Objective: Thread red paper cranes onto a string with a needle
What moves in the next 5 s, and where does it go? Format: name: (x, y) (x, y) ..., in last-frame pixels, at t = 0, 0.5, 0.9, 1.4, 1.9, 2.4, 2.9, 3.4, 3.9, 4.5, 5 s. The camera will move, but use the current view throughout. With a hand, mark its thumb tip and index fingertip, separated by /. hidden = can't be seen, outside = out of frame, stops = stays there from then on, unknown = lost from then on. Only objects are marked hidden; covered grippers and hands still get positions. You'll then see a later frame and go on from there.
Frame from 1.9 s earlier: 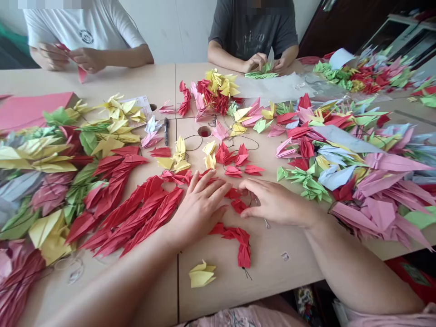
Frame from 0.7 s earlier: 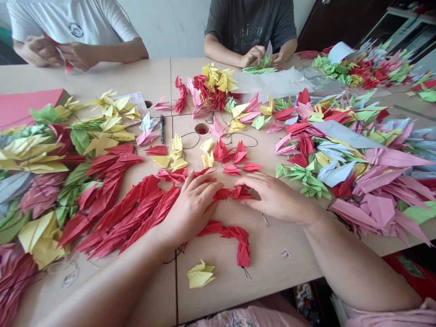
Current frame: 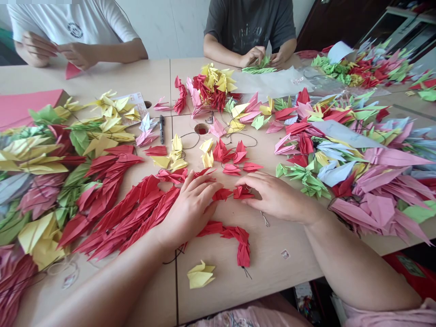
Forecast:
string of red paper cranes: (229, 193) (226, 196) (222, 195) (220, 194) (220, 193) (224, 189) (222, 188) (221, 189) (220, 187) (218, 188) (217, 192)
left hand: (213, 199)/(222, 188) (217, 200)/(225, 185) (207, 194)/(218, 172) (203, 186)/(208, 172) (203, 187)/(208, 180) (200, 188)/(206, 185) (205, 189)/(209, 188) (212, 192)/(216, 193) (200, 186)/(209, 177) (199, 190)/(205, 189) (208, 198)/(213, 179)
right hand: (243, 197)/(233, 188) (229, 202)/(227, 189) (231, 192)/(229, 192) (232, 192)/(228, 192) (231, 193)/(230, 195) (237, 186)/(240, 193) (234, 185)/(235, 186) (232, 185)/(226, 191) (243, 183)/(238, 188) (237, 182)/(231, 178) (228, 188)/(226, 192)

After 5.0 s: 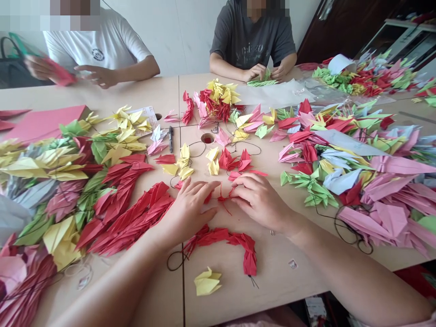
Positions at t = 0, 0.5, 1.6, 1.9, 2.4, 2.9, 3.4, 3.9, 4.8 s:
string of red paper cranes: (223, 199) (220, 193) (218, 198) (220, 198) (221, 197) (221, 196) (225, 192) stops
left hand: (214, 204)/(220, 185) (203, 199)/(205, 195) (204, 201)/(210, 200) (208, 204)/(212, 197) (200, 203)/(208, 200) (202, 193)/(206, 195) (189, 186)/(194, 185) (200, 185)/(201, 176) (206, 190)/(201, 190)
right hand: (234, 194)/(232, 199) (244, 191)/(243, 199) (223, 206)/(224, 199) (228, 201)/(229, 205) (231, 197)/(233, 203) (232, 197)/(233, 203) (243, 187)/(240, 185) (264, 190)/(259, 180) (253, 191)/(250, 188)

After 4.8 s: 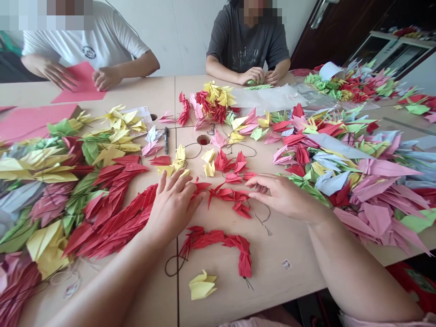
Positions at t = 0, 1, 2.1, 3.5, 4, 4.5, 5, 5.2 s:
string of red paper cranes: (223, 193) (222, 198) (228, 186) (225, 187) (225, 187) (227, 187) stops
left hand: (202, 193)/(196, 192) (209, 199)/(204, 201) (224, 189)/(224, 182) (228, 186)/(225, 183) (224, 188)/(222, 182) (228, 190)/(226, 185) (227, 191)/(227, 185) (229, 194)/(230, 190)
right hand: (248, 193)/(245, 190) (252, 193)/(252, 197) (240, 188)/(234, 194) (240, 190)/(242, 196) (242, 193)/(245, 200) (245, 184)/(246, 189) (247, 179)/(241, 178) (238, 194)/(234, 187)

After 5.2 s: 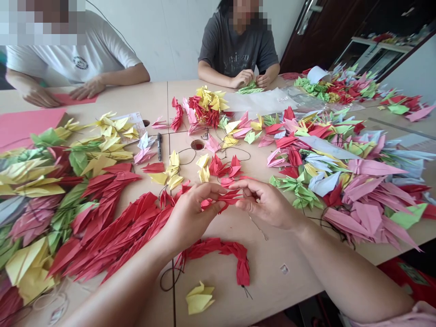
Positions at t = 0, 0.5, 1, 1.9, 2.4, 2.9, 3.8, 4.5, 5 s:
left hand: (224, 201)/(225, 196) (232, 213)/(229, 181) (225, 203)/(226, 188) (219, 210)/(226, 180) (221, 204)/(227, 181) (218, 197)/(226, 180) (222, 201)/(226, 199) (215, 204)/(229, 189) (225, 207)/(234, 196)
right hand: (233, 201)/(229, 193) (240, 189)/(244, 199) (244, 184)/(248, 194) (240, 188)/(245, 195) (239, 188)/(244, 195) (241, 187)/(247, 195) (245, 180)/(248, 188) (239, 190)/(245, 198) (237, 193)/(242, 201)

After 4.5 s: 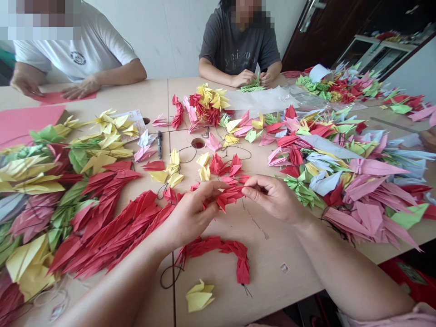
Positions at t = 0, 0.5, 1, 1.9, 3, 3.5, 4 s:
string of red paper cranes: (226, 193) (226, 199) (223, 202) (217, 197) stops
left hand: (215, 202)/(229, 188) (226, 205)/(234, 195) (233, 207)/(234, 192) (219, 194)/(221, 196) (225, 199)/(229, 196) (226, 202)/(227, 194) (224, 199)/(224, 195)
right hand: (240, 189)/(246, 197) (238, 192)/(243, 199) (236, 197)/(239, 205) (248, 183)/(252, 190) (234, 198)/(227, 192) (232, 201)/(230, 201) (241, 193)/(241, 191)

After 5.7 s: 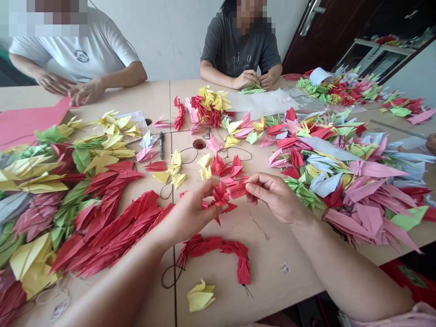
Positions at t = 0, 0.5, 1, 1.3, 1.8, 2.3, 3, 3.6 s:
string of red paper cranes: (225, 194) (228, 193) (230, 201) (229, 200) (231, 198) (231, 199) (237, 192) (235, 194)
left hand: (227, 204)/(228, 196) (227, 202)/(227, 199) (226, 210)/(236, 205) (227, 208)/(236, 205) (229, 202)/(230, 207) (234, 206)/(235, 206) (238, 211)/(235, 186) (235, 210)/(233, 185)
right hand: (244, 185)/(246, 193) (247, 187)/(249, 189) (240, 194)/(241, 196) (239, 194)/(240, 197) (237, 200)/(235, 192) (236, 197)/(238, 197) (249, 184)/(248, 183) (244, 190)/(245, 189)

